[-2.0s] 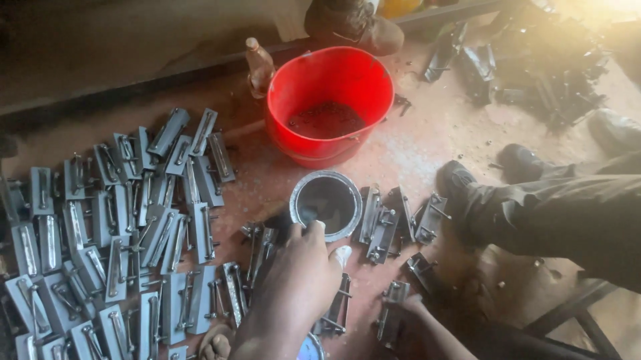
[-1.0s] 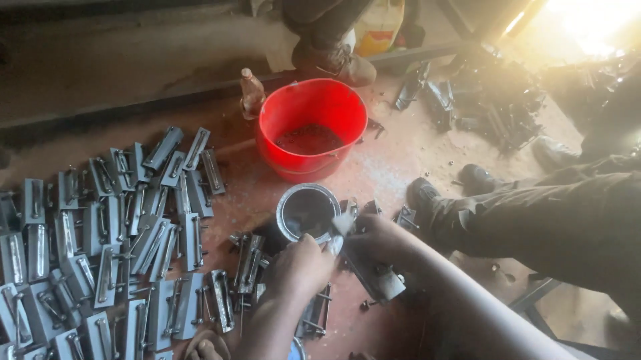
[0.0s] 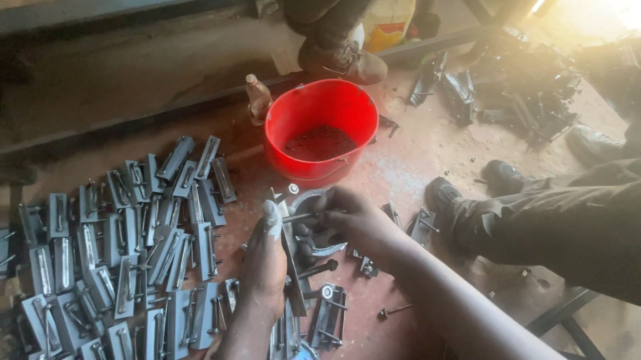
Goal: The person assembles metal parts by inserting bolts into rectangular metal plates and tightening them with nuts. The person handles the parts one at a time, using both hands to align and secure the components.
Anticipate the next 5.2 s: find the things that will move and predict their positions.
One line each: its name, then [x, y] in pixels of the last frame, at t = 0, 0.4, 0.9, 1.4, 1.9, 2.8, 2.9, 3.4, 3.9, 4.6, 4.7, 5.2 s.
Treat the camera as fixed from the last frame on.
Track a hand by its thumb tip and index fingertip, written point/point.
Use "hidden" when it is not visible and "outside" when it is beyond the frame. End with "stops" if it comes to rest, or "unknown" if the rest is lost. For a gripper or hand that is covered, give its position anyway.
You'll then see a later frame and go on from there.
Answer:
metal bracket with bolts and nuts: [292, 258] [293, 258] [282, 251] [283, 252] [286, 253] [286, 252] [282, 247] [251, 234] [255, 235] stops
left hand: [265, 200]/[294, 200] [269, 199]/[299, 193] [255, 193]/[295, 197] [259, 192]/[298, 190] [260, 192]/[304, 189] [258, 192]/[298, 185] [251, 190]/[295, 186] [210, 191]/[251, 189] [208, 185]/[254, 188] [210, 184]/[253, 186] [209, 185]/[250, 189] [219, 187]/[257, 192]
right hand: [323, 214]/[315, 211] [319, 200]/[314, 200] [321, 204]/[311, 200] [320, 202]/[312, 206] [321, 198]/[312, 208] [322, 196]/[309, 210] [320, 199]/[307, 206] [293, 224]/[292, 229] [295, 228]/[292, 228] [302, 229]/[292, 228] [304, 223]/[295, 228] [297, 231]/[290, 228]

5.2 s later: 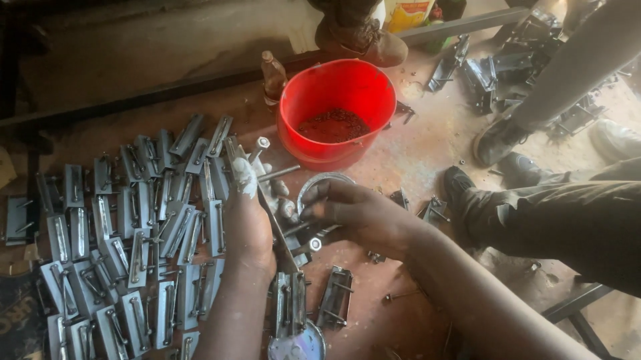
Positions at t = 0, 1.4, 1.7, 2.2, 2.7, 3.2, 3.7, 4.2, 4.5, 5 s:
metal bracket with bolts and nuts: [273, 212] [268, 211] [270, 211] [296, 226] [306, 230] stops
left hand: [239, 160]/[274, 168] [230, 156]/[271, 162] [231, 156]/[270, 165] [277, 168]/[290, 184] [329, 189]/[304, 199] [327, 189]/[303, 198] [321, 186]/[300, 200] stops
right hand: [313, 209]/[305, 207] [316, 213]/[314, 208] [319, 218]/[315, 212] [341, 162]/[338, 182] [333, 181]/[332, 192] [328, 184]/[331, 185] [328, 181]/[329, 186] [334, 176]/[330, 186] [331, 181]/[325, 184] [326, 180]/[326, 176]

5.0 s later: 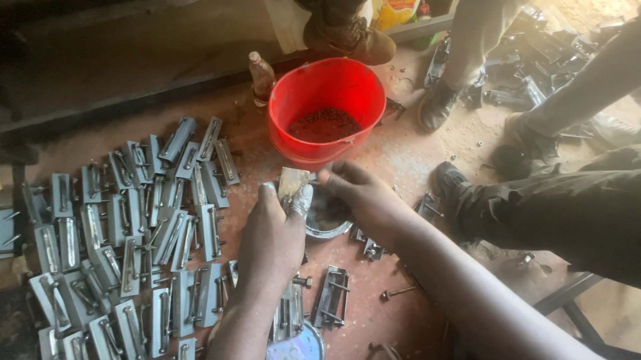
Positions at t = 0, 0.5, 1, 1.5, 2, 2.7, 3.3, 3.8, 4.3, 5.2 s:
metal bracket with bolts and nuts: [294, 228] [294, 228] [252, 220] [244, 218] [242, 217] [239, 218] [243, 217] [244, 217] [249, 216] [331, 297]
left hand: [308, 187]/[288, 198] [308, 189]/[287, 201] [239, 192]/[232, 196] [224, 194]/[214, 190] [224, 181]/[213, 182] [219, 188]/[208, 187] [229, 175]/[215, 186] [227, 184]/[215, 179] [229, 173]/[224, 184] [320, 212]/[303, 215]
right hand: [315, 179]/[315, 175] [314, 185]/[313, 178] [296, 216]/[300, 234] [277, 232]/[292, 250] [277, 229]/[288, 241] [276, 247]/[282, 238] [277, 247]/[280, 244] [284, 240]/[287, 246] [371, 147]/[362, 150] [329, 308]/[328, 304]

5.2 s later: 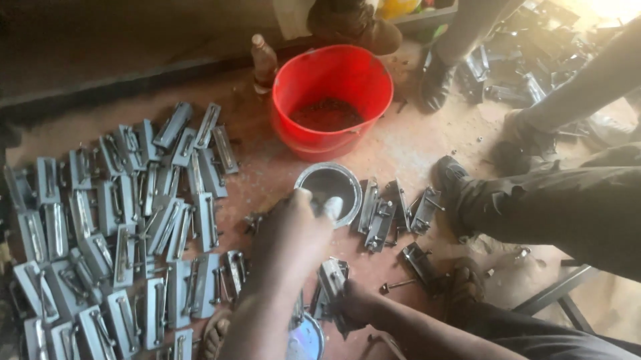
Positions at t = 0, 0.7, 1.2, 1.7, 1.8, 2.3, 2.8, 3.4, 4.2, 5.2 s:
metal bracket with bolts and nuts: [380, 226] [380, 221] [379, 222] [402, 238] [391, 216] [327, 197] [296, 215] [291, 206] [289, 206] [268, 211]
left hand: [336, 202]/[316, 206] [343, 230]/[320, 233] [343, 234]/[322, 236] [358, 221]/[339, 211] [361, 209]/[340, 206] [315, 146]/[346, 165] [302, 176]/[295, 201] [309, 177]/[281, 196] [304, 174]/[276, 190] [262, 169]/[271, 187]
right hand: [330, 303]/[329, 299] [376, 237]/[399, 244] [377, 238]/[379, 241] [401, 227]/[394, 224] [399, 219]/[392, 210] [338, 194]/[347, 195] [326, 221]/[337, 216] [336, 217]/[334, 202] [330, 227]/[327, 215] [308, 223]/[307, 233]

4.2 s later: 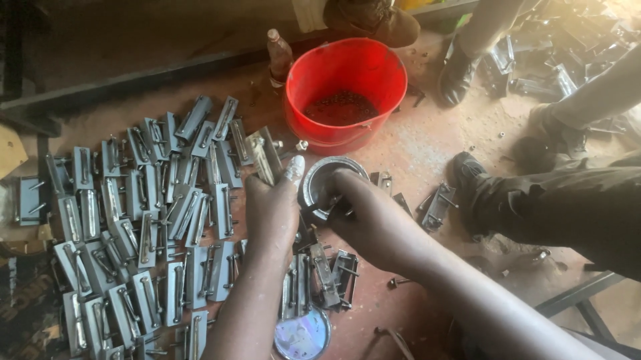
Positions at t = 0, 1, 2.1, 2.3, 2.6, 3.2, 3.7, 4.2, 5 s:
metal bracket with bolts and nuts: [279, 186] [262, 190] [275, 187] [270, 183] [265, 183] [279, 184] [268, 182] [279, 184] [293, 184]
left hand: [301, 159]/[277, 175] [261, 154]/[271, 171] [264, 152]/[275, 161] [262, 153]/[275, 162] [259, 149]/[272, 162] [282, 151]/[288, 164] [273, 149]/[288, 160] [289, 157]/[289, 167] [307, 190]/[278, 180]
right hand: [324, 209]/[322, 199] [306, 207]/[305, 216] [316, 197]/[315, 202] [316, 202]/[311, 202] [314, 205]/[310, 201] [320, 204]/[314, 200] [319, 207]/[311, 197] [323, 187]/[316, 194] [344, 185]/[330, 156]

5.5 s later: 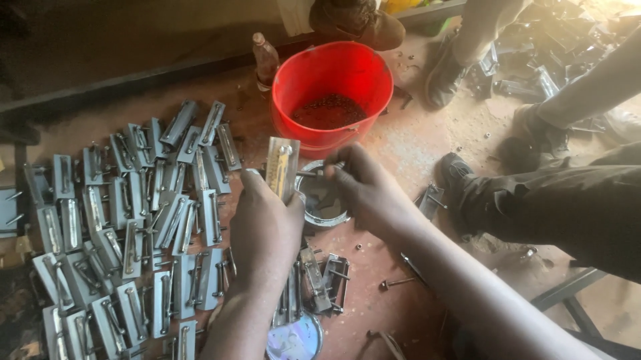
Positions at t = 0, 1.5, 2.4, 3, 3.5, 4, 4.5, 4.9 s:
metal bracket with bolts and nuts: [281, 192] [289, 191] [296, 193] [307, 199] [311, 202] [308, 198] [313, 200] [306, 197]
left hand: [296, 199]/[267, 186] [300, 201]/[269, 178] [319, 204]/[303, 193] [328, 208]/[322, 202] [330, 208]/[326, 198] [329, 205]/[324, 194] [333, 211]/[327, 196] [329, 206]/[323, 195]
right hand: [326, 173]/[322, 174] [324, 167]/[323, 172] [340, 169]/[333, 144] [351, 141]/[348, 156] [340, 154]/[332, 165] [342, 153]/[321, 155] [348, 155]/[332, 150] [339, 162]/[322, 162]

